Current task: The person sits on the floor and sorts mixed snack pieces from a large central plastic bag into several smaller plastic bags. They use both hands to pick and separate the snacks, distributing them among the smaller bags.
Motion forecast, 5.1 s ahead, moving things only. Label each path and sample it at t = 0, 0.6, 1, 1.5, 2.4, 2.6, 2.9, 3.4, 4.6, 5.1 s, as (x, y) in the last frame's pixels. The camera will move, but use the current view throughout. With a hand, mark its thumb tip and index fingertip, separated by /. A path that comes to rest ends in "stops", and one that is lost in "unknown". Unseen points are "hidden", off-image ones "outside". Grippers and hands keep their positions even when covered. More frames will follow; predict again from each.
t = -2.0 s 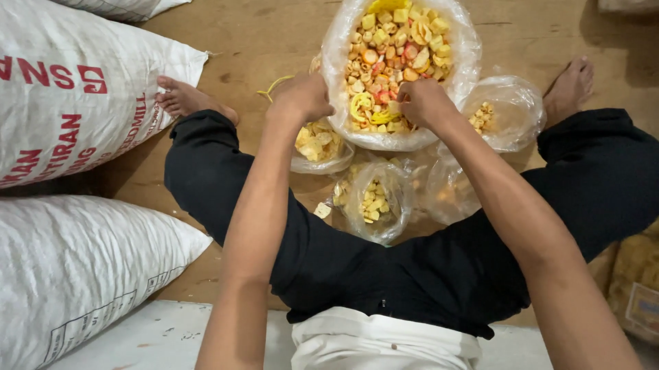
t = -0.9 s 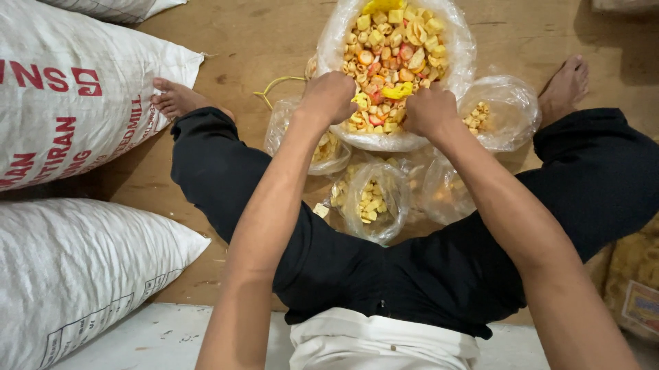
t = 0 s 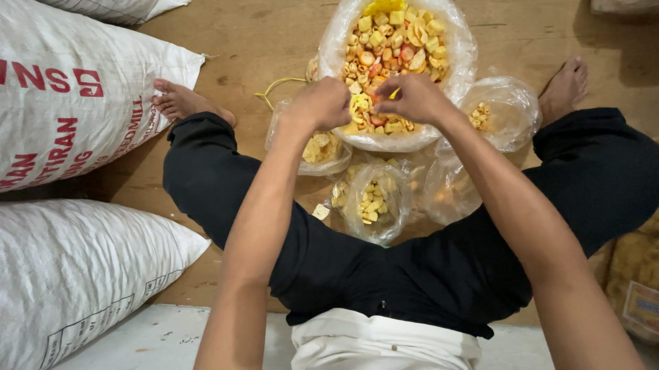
flat round yellow chips: hidden hidden (371, 64) (374, 74) (379, 67) (388, 69) (391, 67) (388, 70) (300, 139) (300, 139)
left hand: (346, 118)/(340, 120) (334, 123)/(323, 121) (365, 57)/(365, 71) (376, 77)/(373, 79) (372, 63)/(371, 56) (382, 68)/(377, 62) (388, 77)/(381, 63) (381, 81)/(378, 58) (307, 124)/(298, 118) (334, 82)/(342, 91)
right hand: (375, 115)/(376, 101) (402, 71)/(416, 33) (384, 108)/(374, 72) (375, 101)/(377, 84) (386, 78)/(387, 70) (385, 83)/(399, 64) (382, 78)/(393, 61) (398, 62)/(399, 64) (434, 89)/(419, 86) (417, 95)/(417, 85)

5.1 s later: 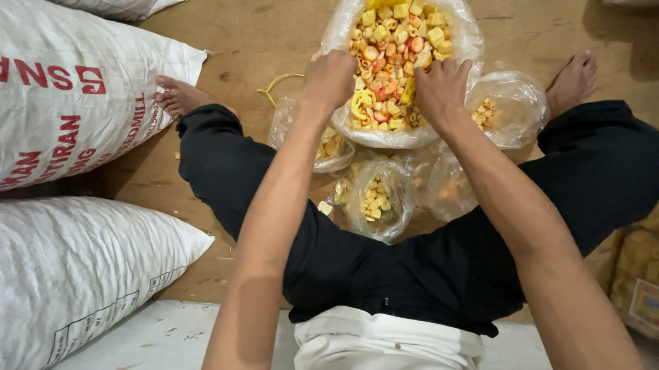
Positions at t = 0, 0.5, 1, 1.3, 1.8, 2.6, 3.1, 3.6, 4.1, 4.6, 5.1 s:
small tan tube snack: hidden hidden hidden hidden hidden hidden hidden hidden (398, 83) (420, 84) (471, 105)
left hand: (338, 76)/(346, 85) (351, 74)/(355, 69) (355, 89)/(360, 91) (357, 105)/(354, 105) (354, 108)/(352, 110) (376, 99)/(380, 93) (368, 107)/(380, 99) (418, 94)/(425, 80) (401, 90)/(408, 62) (427, 91)/(423, 71) (391, 91)/(394, 90)
right hand: (423, 88)/(423, 79) (423, 92)/(416, 86) (419, 87)/(415, 91) (421, 88)/(418, 85) (425, 89)/(425, 91) (424, 86)/(422, 89) (491, 117)/(487, 103) (411, 95)/(408, 101) (485, 113)/(487, 112) (421, 101)/(419, 81) (471, 111)/(473, 108)

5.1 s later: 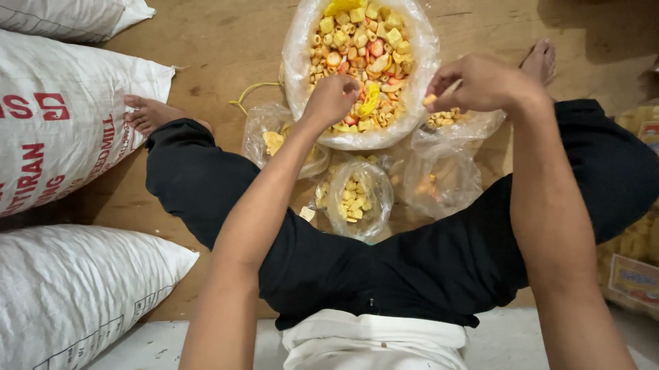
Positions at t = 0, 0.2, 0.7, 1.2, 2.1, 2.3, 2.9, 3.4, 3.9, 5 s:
small tan tube snack: (429, 100) (456, 97) hidden hidden hidden hidden hidden hidden hidden hidden
small orange snack piece: hidden hidden hidden (385, 108) (417, 177) (422, 189) hidden hidden hidden hidden
left hand: (356, 92)/(359, 91) (352, 107)/(349, 112) (358, 119)/(356, 98) (378, 109)/(385, 105) (340, 124)/(342, 118) (337, 126)/(341, 121) (337, 125)/(342, 115) (348, 124)/(348, 113) (364, 124)/(394, 113) (346, 124)/(349, 116)
right hand: (430, 106)/(432, 102) (454, 101)/(460, 99) (418, 98)/(419, 82) (394, 119)/(390, 117) (445, 185)/(458, 188) (428, 189)/(425, 185) (418, 173)/(418, 164) (415, 158)/(414, 149) (403, 126)/(395, 122) (424, 155)/(429, 149)

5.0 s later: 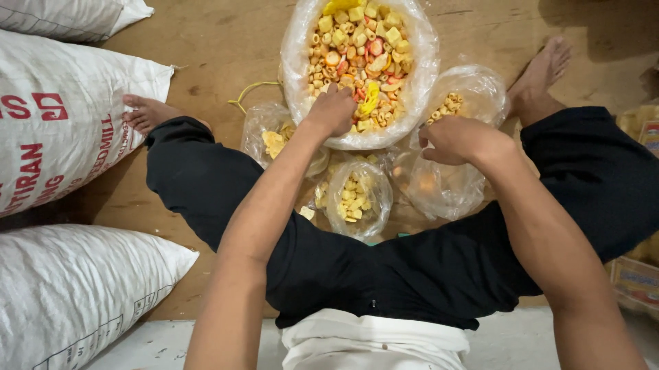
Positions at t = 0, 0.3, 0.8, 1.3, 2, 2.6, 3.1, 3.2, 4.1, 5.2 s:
small red-orange snack piece: hidden hidden hidden hidden hidden (392, 104) (460, 175) (462, 184) hidden hidden
orange snack piece: hidden hidden hidden hidden hidden hidden hidden hidden (404, 129) (425, 179)
left hand: (346, 124)/(349, 115) (347, 117)/(350, 112) (359, 116)/(393, 94) (344, 110)/(357, 104) (344, 128)/(353, 111) (362, 127)/(389, 109) (330, 105)/(343, 69) (332, 104)/(344, 75) (359, 116)/(376, 113) (341, 116)/(349, 97)
right hand: (424, 155)/(429, 149) (423, 144)/(426, 137) (402, 110)/(397, 110) (440, 168)/(455, 167) (413, 149)/(412, 140) (396, 132)/(396, 121) (432, 173)/(454, 168) (424, 164)/(443, 163) (416, 141)/(414, 142) (413, 151)/(420, 146)

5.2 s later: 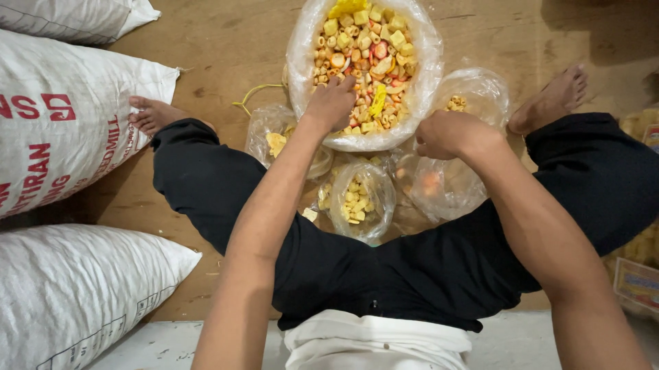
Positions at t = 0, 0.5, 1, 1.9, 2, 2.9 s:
left hand: (345, 118)/(353, 99) (365, 116)/(400, 107) (365, 125)/(385, 115) (371, 130)/(377, 130) (373, 128)/(385, 128) (343, 122)/(346, 111)
right hand: (417, 152)/(424, 148) (413, 137)/(404, 122) (420, 146)/(414, 127) (417, 145)/(414, 129) (415, 145)/(411, 129) (425, 156)/(431, 151)

